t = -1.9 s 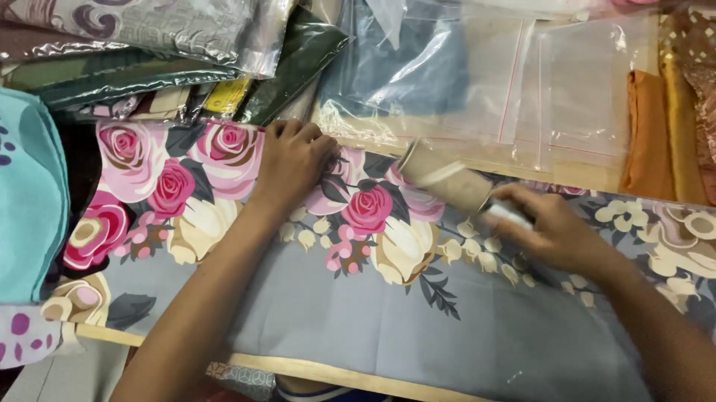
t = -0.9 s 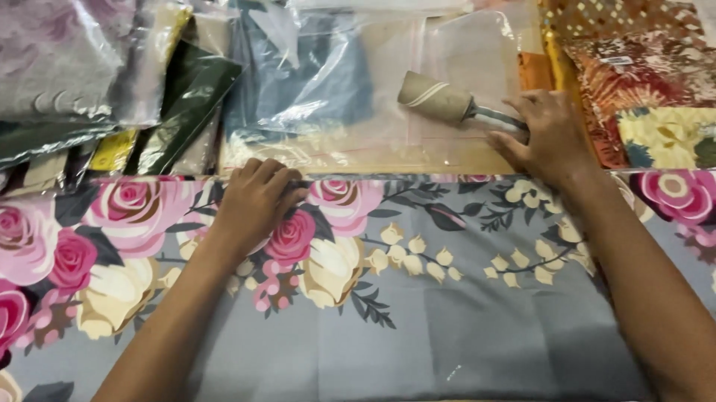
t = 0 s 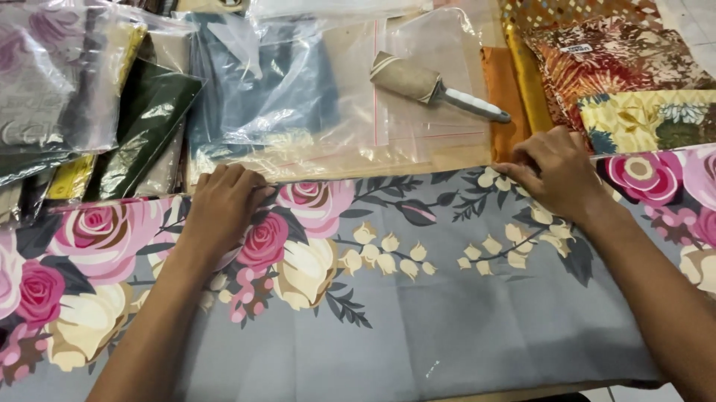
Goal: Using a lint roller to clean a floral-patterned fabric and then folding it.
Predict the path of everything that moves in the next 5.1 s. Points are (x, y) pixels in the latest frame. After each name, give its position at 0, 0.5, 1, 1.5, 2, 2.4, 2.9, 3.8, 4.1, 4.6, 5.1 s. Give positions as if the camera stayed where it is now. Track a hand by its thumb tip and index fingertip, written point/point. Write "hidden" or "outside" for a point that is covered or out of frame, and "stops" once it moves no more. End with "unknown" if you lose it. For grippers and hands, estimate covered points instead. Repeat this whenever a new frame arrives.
gray fabric with pink rose pattern: (347, 285) (347, 285) (362, 292) (470, 280) (502, 277) (514, 272) (535, 267) (545, 269) (544, 269) (552, 272) (550, 273)
left hand: (270, 193)/(258, 186) (252, 198)/(225, 195) (271, 186)/(254, 176) (652, 194)/(651, 173) (713, 159)/(697, 143) outside outside outside outside outside outside
right hand: (500, 169)/(517, 161) outside/(714, 174) outside outside outside outside outside outside outside outside outside

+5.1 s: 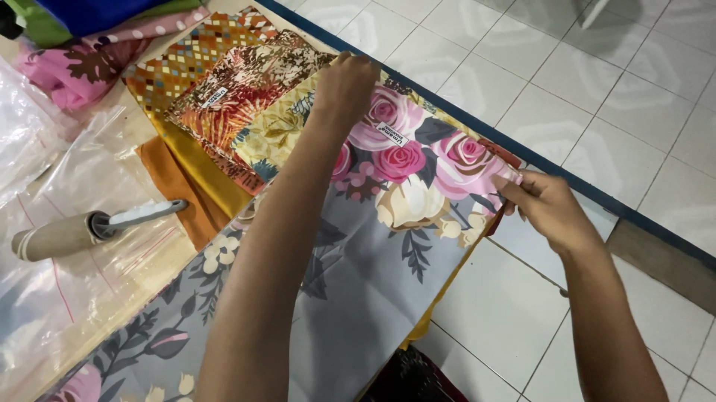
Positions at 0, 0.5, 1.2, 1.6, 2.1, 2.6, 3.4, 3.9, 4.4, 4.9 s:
gray fabric with pink rose pattern: (302, 296) (295, 297) (238, 340) (206, 381) outside outside outside outside outside outside
left hand: (359, 80)/(364, 78) (356, 69)/(360, 74) (297, 70)/(291, 61) (223, 103)/(216, 88) (139, 166)/(113, 168) (63, 279)/(16, 297) (83, 357)/(77, 345) (55, 361)/(46, 354) (57, 366)/(45, 348) (74, 351)/(58, 351)
right hand: (497, 180)/(499, 198) (517, 165)/(506, 167) (513, 165)/(504, 167) (491, 192)/(489, 196) (467, 256)/(465, 253) (381, 356)/(378, 347) outside outside outside (344, 287)/(378, 299)

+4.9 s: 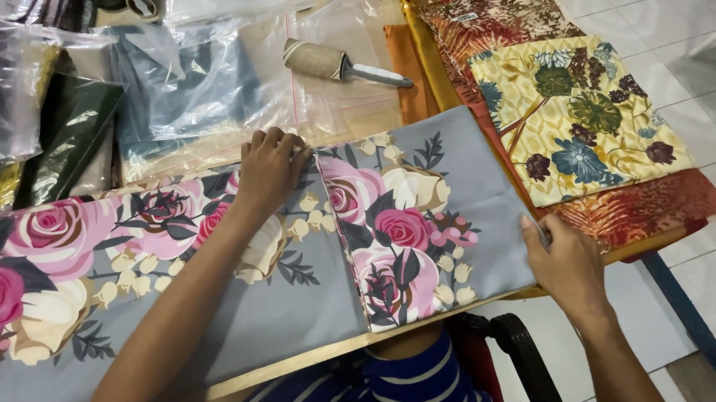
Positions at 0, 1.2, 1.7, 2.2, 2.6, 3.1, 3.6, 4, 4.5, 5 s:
gray fabric with pink rose pattern: (285, 255) (300, 236) stops
left hand: (308, 151)/(297, 145) (428, 281)/(431, 223) (424, 278)/(429, 216) (422, 274)/(428, 214) (417, 267)/(421, 210) (416, 264)/(418, 206) (501, 296)/(525, 252) (494, 329)/(535, 296) (401, 191)/(390, 146) (425, 239)/(430, 188)
right hand: (525, 223)/(542, 250) (467, 233)/(464, 202) (445, 247)/(436, 207) (472, 164)/(434, 171) (524, 72)/(467, 93) (503, 77)/(453, 101) (503, 81)/(454, 104) (499, 80)/(453, 103) (496, 84)/(454, 107) (492, 87)/(454, 108)

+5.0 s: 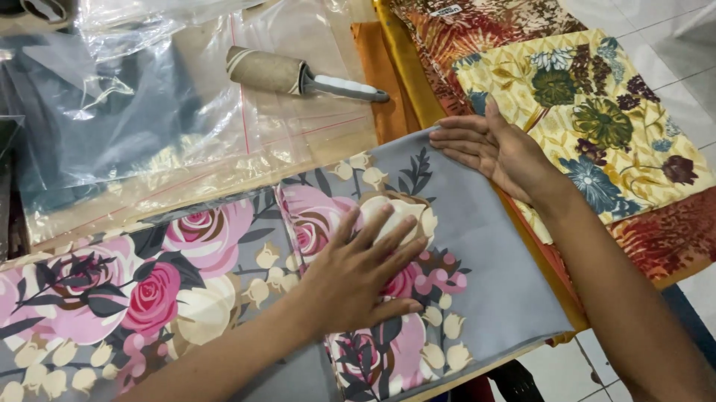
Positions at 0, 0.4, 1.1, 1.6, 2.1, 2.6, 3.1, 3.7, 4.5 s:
lint roller with beige roll and white-gray handle: (294, 77) (294, 77) (286, 79) (288, 78) (279, 78) (385, 189) (365, 186) (367, 164) (365, 228)
left hand: (420, 307)/(422, 236) (415, 304)/(422, 236) (406, 305)/(411, 235) (407, 303)/(412, 236) (407, 302)/(414, 235) (407, 304)/(410, 235) (418, 314)/(432, 256) (417, 311)/(433, 284) (299, 179)/(301, 173)
right hand: (494, 102)/(445, 124) (484, 107)/(445, 125) (372, 112)/(377, 93) (373, 109)/(375, 100) (321, 109)/(337, 111) (438, 196)/(437, 195) (417, 198)/(423, 192) (418, 182)/(424, 175) (430, 234)/(426, 220)

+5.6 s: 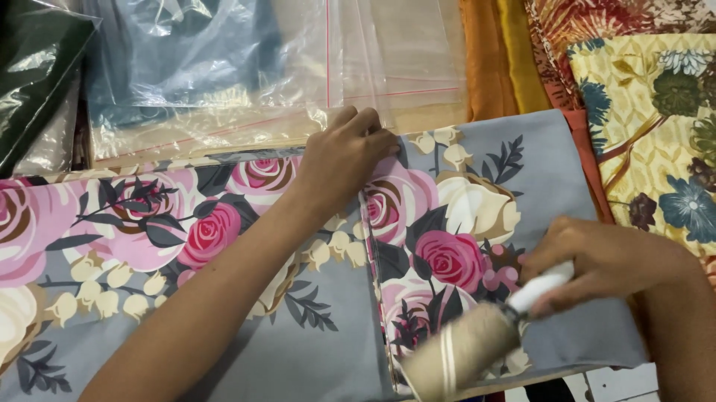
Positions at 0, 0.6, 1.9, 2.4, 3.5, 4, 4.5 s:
lint roller with beige roll and white-gray handle: (483, 335) (475, 303) (516, 186) (519, 210) (514, 208) (501, 273) (502, 332)
left hand: (388, 144)/(390, 140) (389, 145)/(385, 141) outside/(539, 358) outside/(537, 361) (436, 181)/(433, 138) (429, 186)/(433, 137) (433, 186)/(431, 138)
right hand: (541, 322)/(541, 308) (533, 291)/(534, 292) (557, 201)/(562, 201) (576, 221)/(567, 212) (561, 228)/(583, 230) (550, 284)/(581, 286) (554, 337)/(579, 337)

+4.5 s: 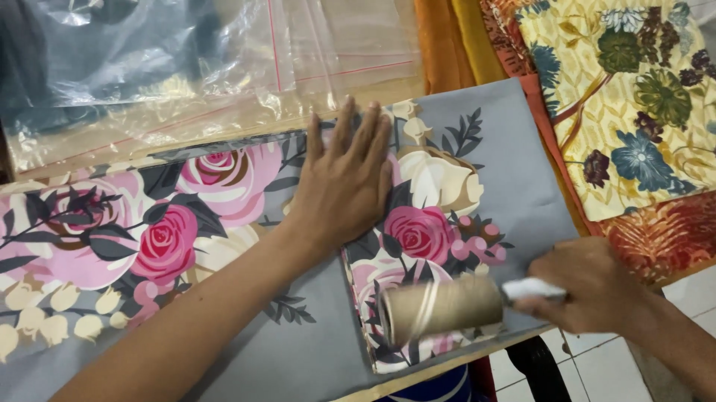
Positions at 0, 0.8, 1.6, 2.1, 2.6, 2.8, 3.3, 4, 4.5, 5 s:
lint roller with beige roll and white-gray handle: (468, 304) (445, 297) (489, 351) (560, 281) (519, 329) (559, 299) (577, 313) (552, 315) (543, 295) (549, 271)
left hand: (389, 165)/(384, 115) (410, 186)/(410, 133) (410, 186)/(409, 135) (479, 317)/(454, 324) (486, 389)/(508, 348) (489, 393)/(510, 345) (505, 324)/(514, 304) (487, 311)/(486, 222) stops
right hand: (515, 302)/(538, 300) (490, 301)/(511, 292) (538, 350)/(561, 334) (618, 336)/(617, 334) (577, 391)/outside (602, 369)/(605, 382) (631, 384)/outside (603, 382)/(602, 382) (597, 357)/(600, 354) (602, 338)/(611, 344)

